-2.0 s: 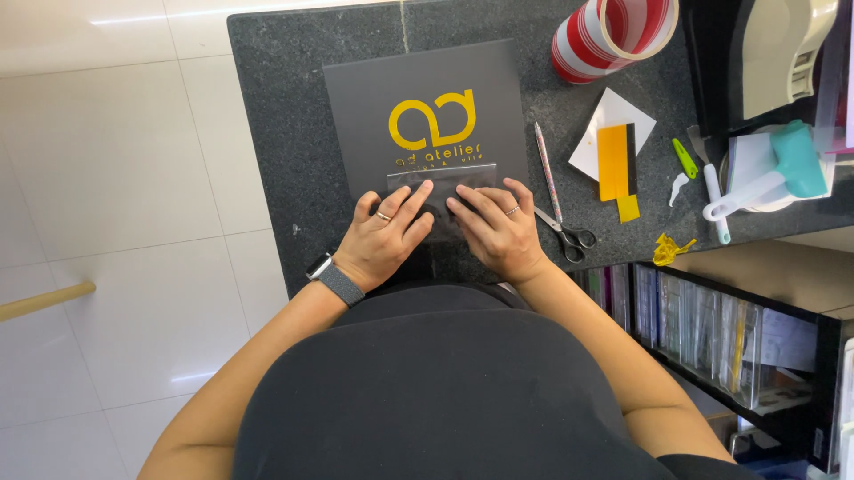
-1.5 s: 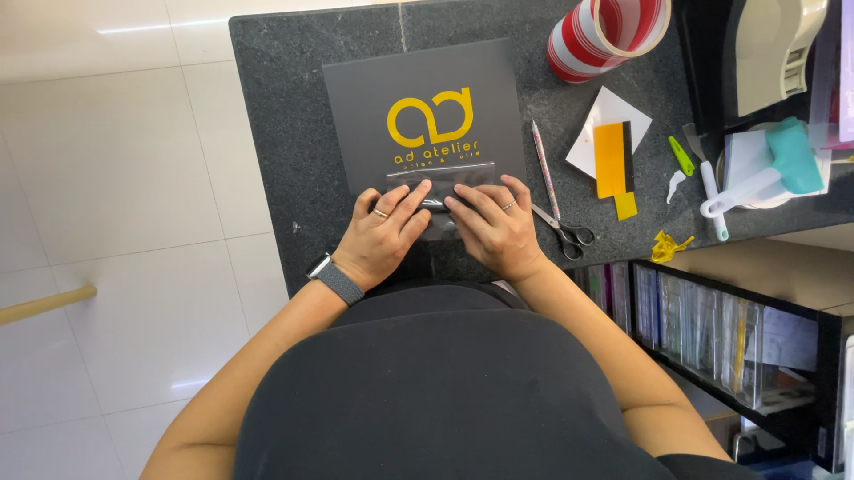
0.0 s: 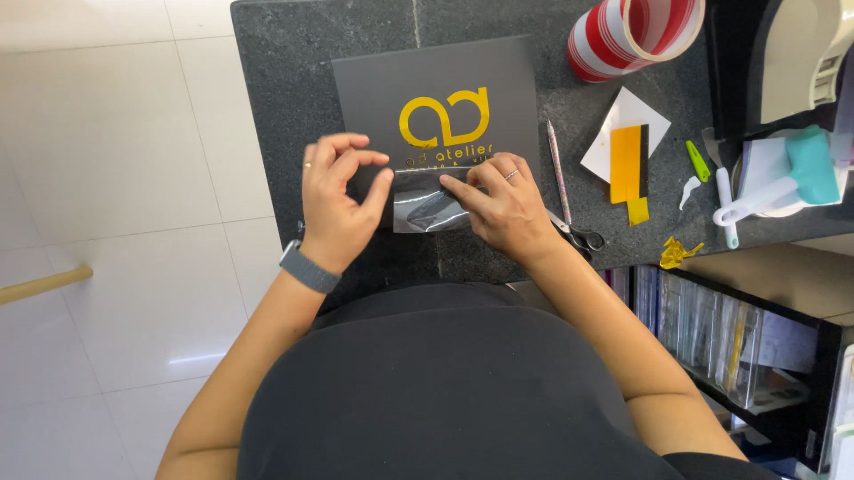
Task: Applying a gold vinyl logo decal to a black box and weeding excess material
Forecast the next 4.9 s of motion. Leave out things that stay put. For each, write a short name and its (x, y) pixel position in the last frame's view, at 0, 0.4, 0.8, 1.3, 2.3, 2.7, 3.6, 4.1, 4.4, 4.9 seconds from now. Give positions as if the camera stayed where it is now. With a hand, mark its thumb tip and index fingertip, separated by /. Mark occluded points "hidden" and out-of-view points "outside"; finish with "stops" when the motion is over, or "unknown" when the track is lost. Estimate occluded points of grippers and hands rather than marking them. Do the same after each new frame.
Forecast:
clear transfer film: (438, 201) (437, 200) (436, 203) (439, 207) (457, 249) (444, 249) (447, 265) (432, 250) (428, 253) (430, 257)
patterned weeding pen: (559, 171) (559, 171) (559, 171) (559, 171) (559, 171) (559, 171) (592, 211) (482, 281) (473, 302) (473, 298)
tiny gold vinyl letter: hidden hidden hidden (401, 183) (421, 212) (415, 214) (417, 241) stops
left hand: (388, 171)/(384, 163) (390, 157)/(398, 164) (375, 169)/(402, 173) (373, 174)/(404, 174) (412, 221)/(404, 175) (410, 225)/(402, 204) (415, 258)/(415, 232) (412, 249)/(410, 226) (414, 250)/(413, 227) (417, 254)/(417, 232)
right hand: (462, 187)/(446, 178) (463, 190)/(444, 179) (465, 192)/(442, 181) (461, 205)/(444, 193) (477, 252)/(463, 240) (462, 275)/(470, 244) (591, 220)/(630, 170) (456, 266)/(447, 244) (433, 272)/(434, 271) (435, 270)/(434, 268)

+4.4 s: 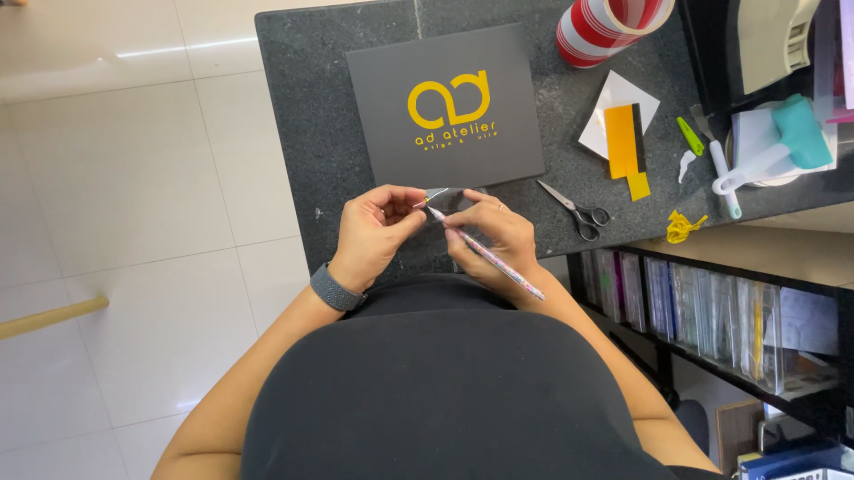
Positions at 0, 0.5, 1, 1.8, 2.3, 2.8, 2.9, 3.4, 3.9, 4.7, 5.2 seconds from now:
clear transfer film: (440, 213) (442, 216) (442, 218) (442, 230) (444, 226) (413, 203) (329, 138) (302, 71) (280, 15) (266, 23) (266, 23)
patterned weeding pen: (486, 253) (486, 250) (487, 252) (504, 234) (514, 213) (491, 190) (504, 181) (504, 198) (517, 196) (490, 99) (490, 115)
left hand: (427, 215)/(424, 193) (430, 217)/(428, 196) (428, 218)/(426, 197) (425, 230)/(430, 207) (418, 229)/(421, 194) (369, 202)/(350, 144) (274, 157)/(230, 97) (192, 39)/outside (277, 35)/outside (390, 126)/(394, 117) (393, 125)/(395, 121)
right hand: (446, 228)/(447, 226) (448, 226)/(447, 223) (449, 228)/(447, 226) (455, 220)/(454, 218) (466, 201)/(463, 193) (450, 193)/(453, 179) (461, 181)/(466, 166) (470, 198)/(470, 189) (484, 185)/(480, 182) (436, 103)/(429, 99) (433, 115)/(428, 112)

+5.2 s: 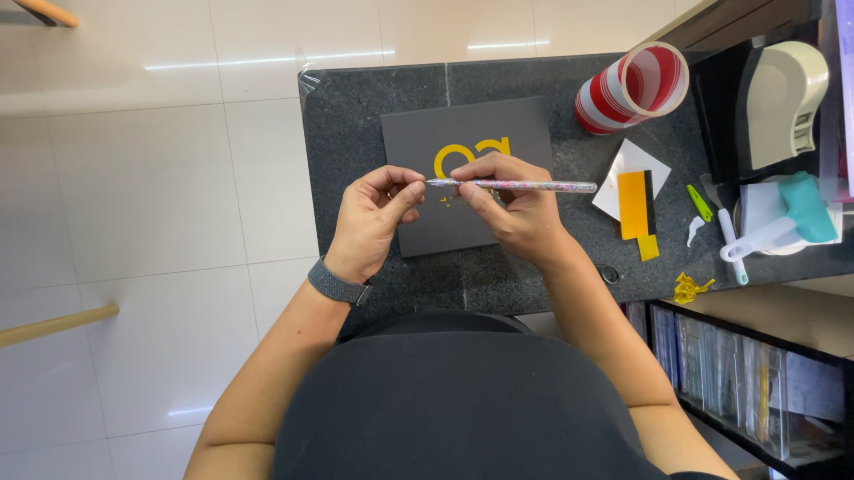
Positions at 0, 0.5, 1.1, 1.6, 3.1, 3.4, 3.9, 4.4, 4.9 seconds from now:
patterned weeding pen: (512, 185) (513, 198) (519, 191) (519, 193) (503, 169) stops
left hand: (421, 183)/(422, 179) (433, 197)/(432, 192) (436, 192)/(437, 185) (434, 209)/(428, 201) (432, 206)/(428, 199) (431, 205)/(430, 195) (431, 205)/(432, 192) (433, 205)/(435, 189) (435, 205)/(438, 189)
right hand: (460, 183)/(455, 178) (467, 196)/(460, 194) (480, 193)/(476, 186) (483, 199)/(487, 194) (476, 183)/(477, 177) (477, 185)/(478, 179) (476, 183)/(477, 177) (473, 181)/(475, 175) (477, 176)/(482, 174)

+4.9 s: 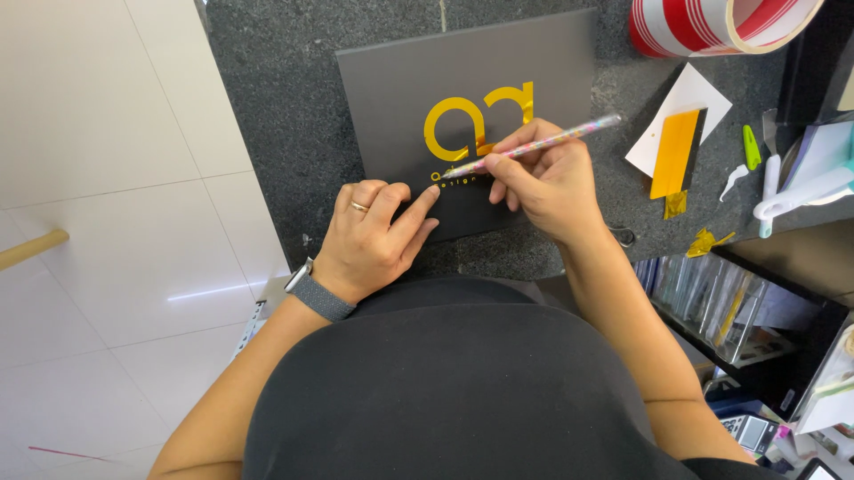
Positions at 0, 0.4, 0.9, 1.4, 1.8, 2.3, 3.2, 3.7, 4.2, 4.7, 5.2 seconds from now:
patterned weeding pen: (532, 147) (522, 227) (500, 259) (494, 258) stops
left hand: (433, 216)/(436, 190) (432, 218)/(424, 206) (430, 222)/(417, 217) stops
right hand: (488, 158)/(495, 151) (502, 211)/(485, 199) (451, 218)/(455, 219) stops

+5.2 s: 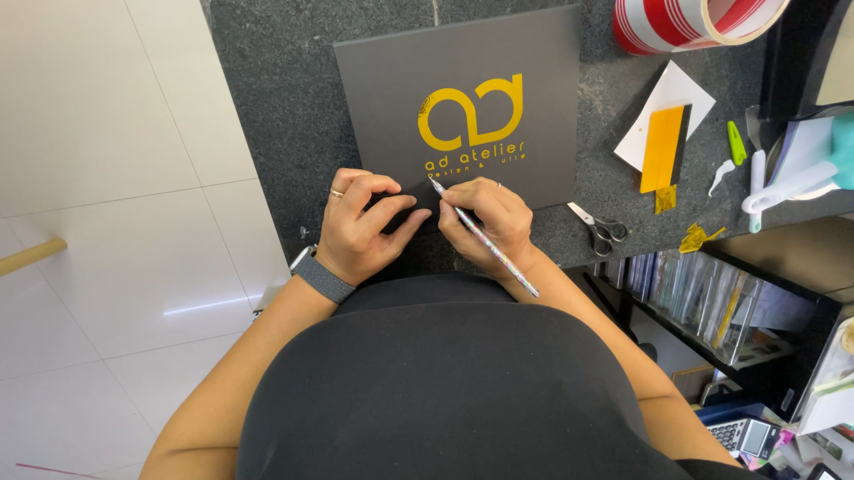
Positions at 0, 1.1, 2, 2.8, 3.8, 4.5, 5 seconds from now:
left hand: (422, 203)/(410, 200) (421, 204)/(412, 201) (422, 203)/(410, 201) (423, 206)/(416, 185) stops

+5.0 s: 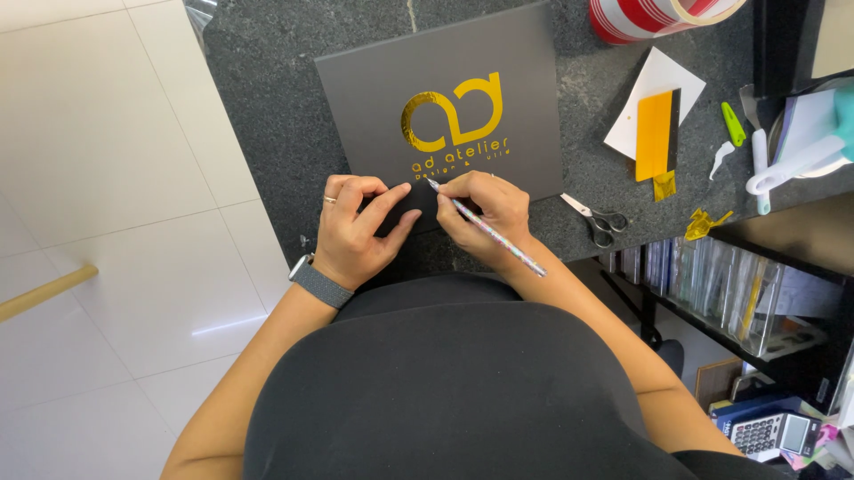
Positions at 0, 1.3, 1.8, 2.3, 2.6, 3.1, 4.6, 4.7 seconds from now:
patterned weeding pen: (486, 228) (489, 228) (504, 220) (496, 214) stops
left hand: (415, 205)/(407, 186) (414, 205)/(406, 184) (407, 195)/(403, 192) (406, 199)/(399, 201) stops

